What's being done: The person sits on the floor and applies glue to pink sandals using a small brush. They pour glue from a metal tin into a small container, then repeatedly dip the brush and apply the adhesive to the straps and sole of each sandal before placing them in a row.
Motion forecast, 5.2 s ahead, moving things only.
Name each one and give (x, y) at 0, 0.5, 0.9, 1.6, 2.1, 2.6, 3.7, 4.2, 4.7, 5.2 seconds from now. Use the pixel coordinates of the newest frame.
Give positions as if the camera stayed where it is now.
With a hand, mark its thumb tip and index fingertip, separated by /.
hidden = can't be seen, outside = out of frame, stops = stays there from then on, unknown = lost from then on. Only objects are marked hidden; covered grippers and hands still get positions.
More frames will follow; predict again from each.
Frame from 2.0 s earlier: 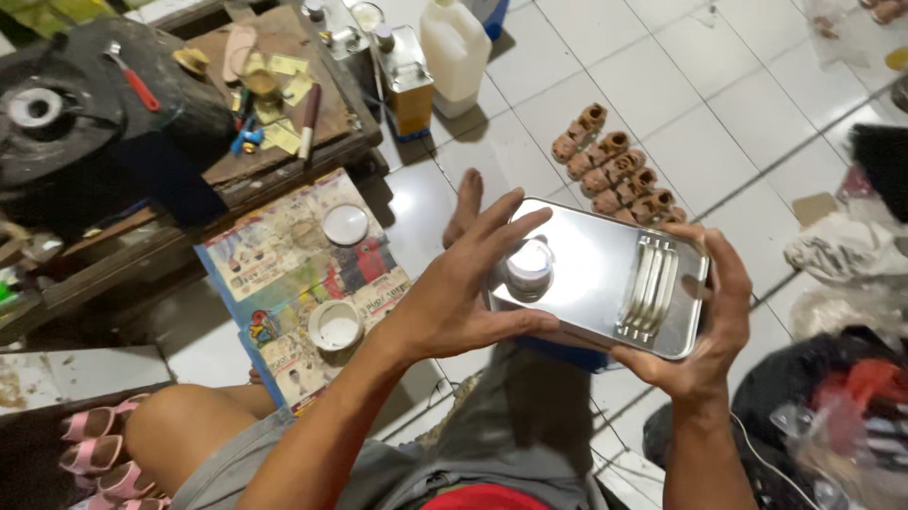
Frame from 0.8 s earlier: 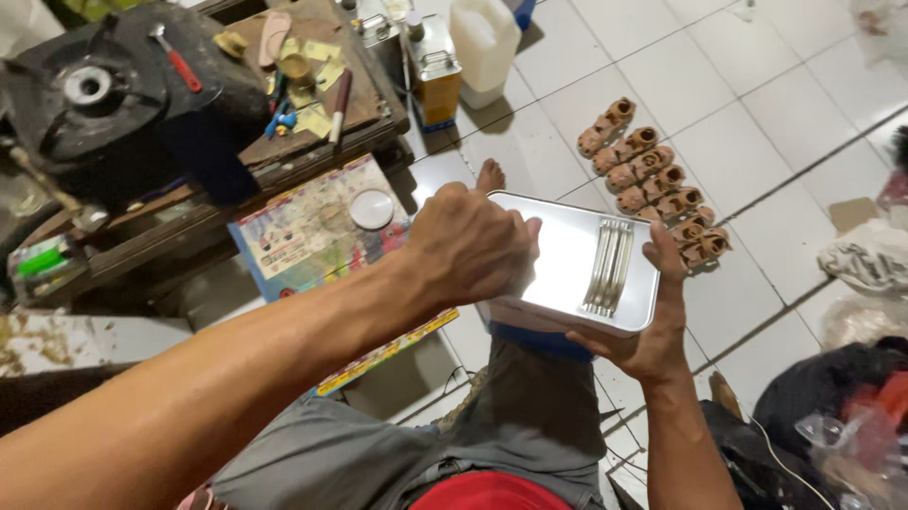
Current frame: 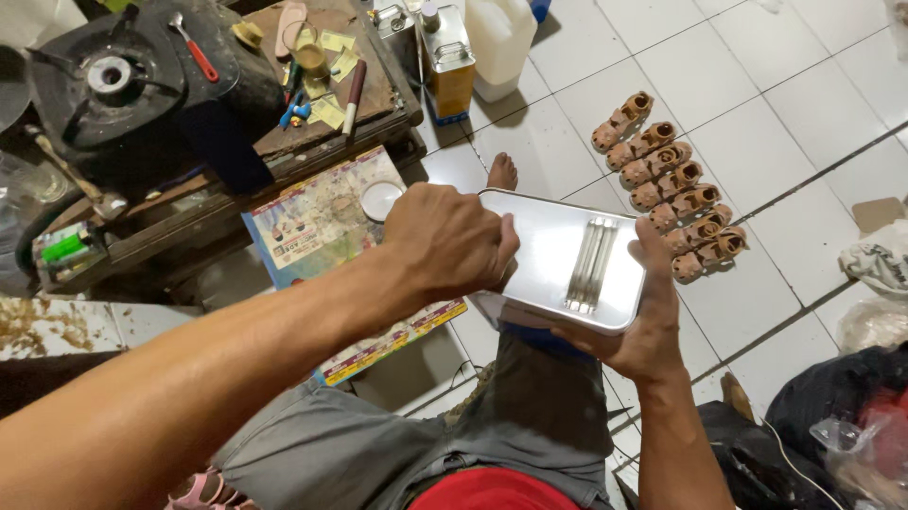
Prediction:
blue and white metal glue tin: (563, 266) (558, 273) (539, 279) (516, 282) (434, 277) (415, 271) (404, 263) (395, 264) stops
small white screw cap: hidden hidden hidden (298, 269) (299, 317) (274, 313) (296, 297) stops
left hand: (507, 223)/(461, 254) (505, 242)/(449, 256) (495, 284)/(442, 261) (271, 243)/(312, 276) (272, 312)/(303, 302) (242, 317)/(271, 296) (282, 299)/(288, 284) (274, 302)/(283, 287) stops
right hand: (554, 337)/(643, 229) (550, 349)/(627, 244) (534, 354)/(603, 241) (525, 344)/(569, 249) (464, 326)/(438, 234) (422, 323)/(377, 245) (416, 314)/(353, 249) (411, 310)/(339, 251) stops

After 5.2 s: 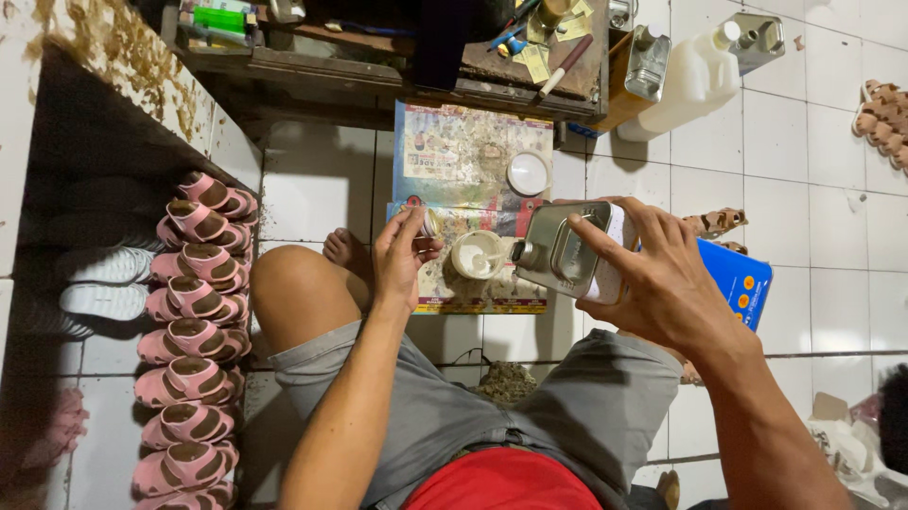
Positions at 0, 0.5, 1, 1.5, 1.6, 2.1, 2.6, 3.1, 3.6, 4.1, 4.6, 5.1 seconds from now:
blue and white metal glue tin: (624, 264) (627, 264) (621, 263) (612, 266) (607, 266) (594, 267) (589, 278) (583, 299) (697, 256) (647, 181) (602, 153) (592, 144)
small white screw cap: (427, 224) (434, 228) (438, 229) (437, 230) (438, 230) (445, 236) (503, 252) (517, 276) (844, 210) (674, 117) (613, 115) (612, 100)
left hand: (416, 210)/(425, 208) (433, 216)/(435, 208) (438, 219)/(439, 209) (436, 216)/(441, 210) (436, 216)/(441, 211) (445, 224)/(445, 215) (498, 268)/(491, 235) (527, 288)/(518, 255) (330, 215)/(329, 200) (288, 223)/(280, 212) (273, 230)/(265, 222) (351, 195)/(345, 179)
right hand: (583, 309)/(571, 222) (585, 308)/(573, 223) (581, 306)/(570, 224) (579, 309)/(575, 227) (578, 309)/(577, 228) (580, 314)/(604, 235) (587, 329)/(645, 254) (568, 348)/(614, 281) (789, 308)/(811, 290) (651, 168)/(702, 166) (582, 162)/(620, 164) (498, 256)/(532, 211)

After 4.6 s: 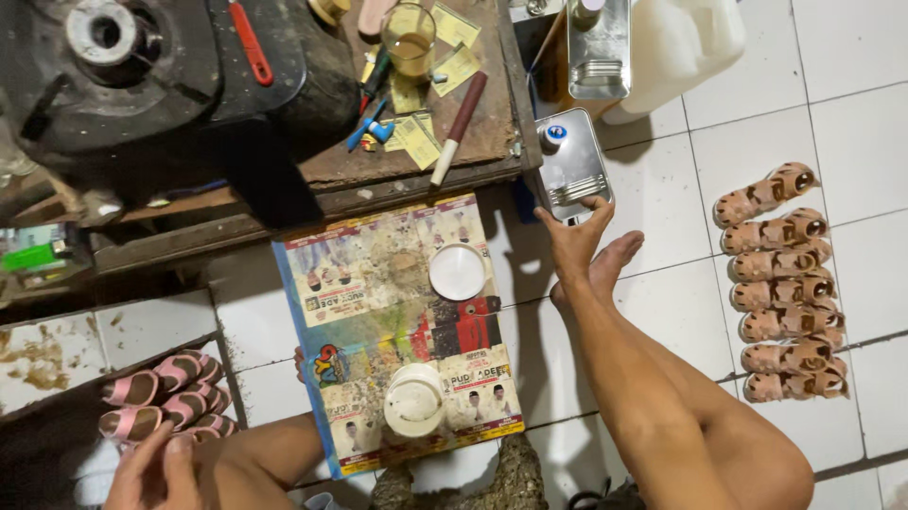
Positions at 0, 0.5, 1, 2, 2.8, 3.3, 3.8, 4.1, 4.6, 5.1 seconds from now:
colorful printed work board: (400, 333) (400, 333) (400, 333) (400, 333) (392, 336) (363, 389) (358, 403) stops
left hand: (179, 433)/(173, 421) (196, 434)/(187, 413) (196, 480)/(192, 466) (313, 417)/(300, 387) (337, 413)/(317, 401) (304, 455)/(266, 437) outside outside outside outside
right hand: (536, 199)/(587, 188) (434, 388)/(459, 327) (381, 437)/(382, 371) (466, 378)/(496, 334) (470, 362)/(478, 326) (427, 430)/(412, 371) (390, 432)/(357, 384) (388, 454)/(367, 398) (382, 464)/(363, 424) (407, 451)/(419, 430)

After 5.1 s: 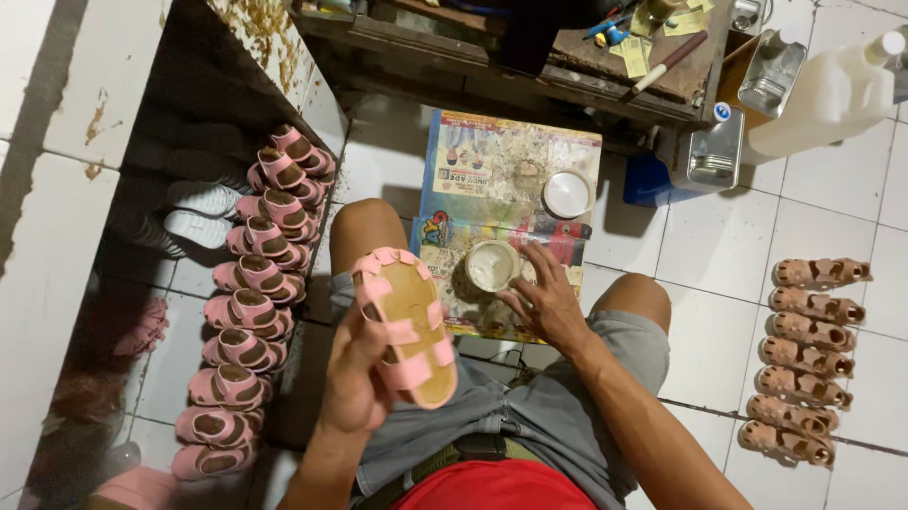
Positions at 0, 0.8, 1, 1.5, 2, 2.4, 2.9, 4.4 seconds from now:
pink sandal: (406, 327) (522, 406) (526, 410) (519, 409) (520, 408) (521, 420) (522, 410) (514, 384)
left hand: (373, 326)/(405, 270) (533, 430)/(562, 456) (542, 438)/(574, 465) (529, 448)/(546, 450) (557, 486)/(555, 443) (551, 488)/(555, 467) (559, 489)/(577, 480) (538, 411)/(549, 418)
right hand: (504, 297)/(519, 287) (650, 441)/(590, 358) (604, 410)/(580, 344) (643, 474)/(601, 397) (642, 503)/(590, 405) (658, 467)/(589, 370) (642, 497)/(602, 431) (626, 460)/(568, 374)

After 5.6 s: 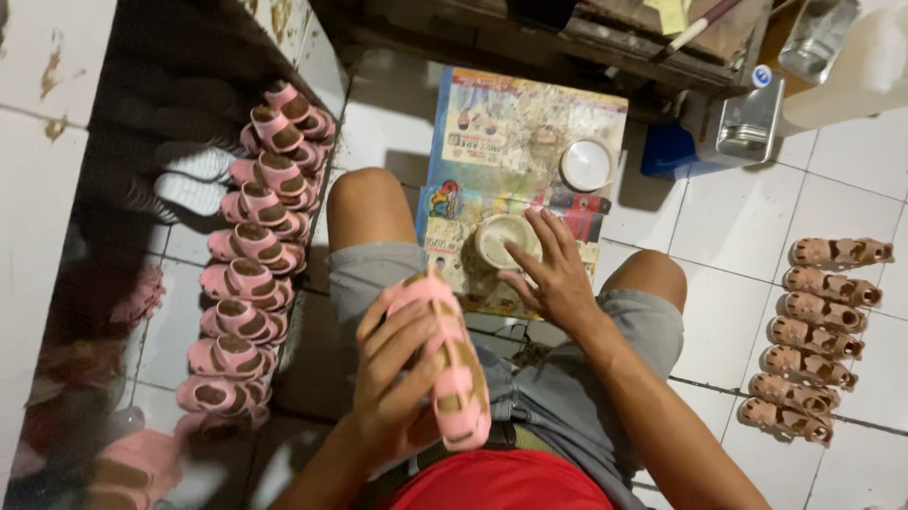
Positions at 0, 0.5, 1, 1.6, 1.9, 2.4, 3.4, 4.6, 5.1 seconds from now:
pink sandal: (444, 361) (517, 337) (530, 335) (552, 355) (562, 362) (566, 370) (555, 361) (519, 369) (551, 394)
left hand: (470, 391)/(440, 359) (520, 355)/(529, 335) (532, 358)/(546, 328) (547, 380)/(561, 310) (552, 389)/(570, 313) (552, 399)/(571, 315) (567, 425)/(569, 302) (544, 411)/(524, 278) (589, 424)/(568, 299)
right hand: (507, 276)/(517, 252) (626, 423)/(551, 328) (615, 407)/(561, 336) (621, 426)/(573, 347) (637, 441)/(583, 350) (622, 433)/(584, 356) (640, 429)/(587, 337) (615, 385)/(558, 311) (637, 391)/(590, 313)

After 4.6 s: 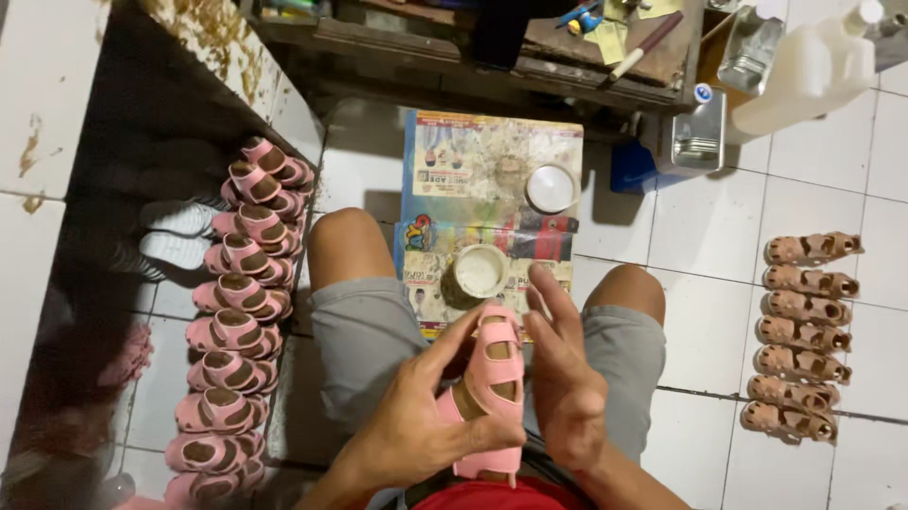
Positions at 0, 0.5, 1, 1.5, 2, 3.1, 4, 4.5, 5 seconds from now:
pink sandal: (490, 392) (519, 413) (525, 405) (511, 372) (507, 361) (516, 377) (527, 385) (535, 404) (537, 413)
left hand: (514, 431)/(489, 303) (553, 438)/(532, 319) (539, 383)/(546, 327) (515, 333)/(526, 316) (503, 313)/(522, 308) (518, 317)/(548, 350) (541, 370)/(531, 299) (545, 388)/(544, 317) (552, 406)/(549, 327)
right hand: (580, 399)/(522, 332) (602, 403)/(552, 331) (615, 449)/(559, 365) (597, 459)/(539, 385) (573, 463)/(535, 377) (584, 472)/(533, 398) (596, 502)/(557, 393) (612, 504)/(553, 400) (622, 505)/(559, 403)

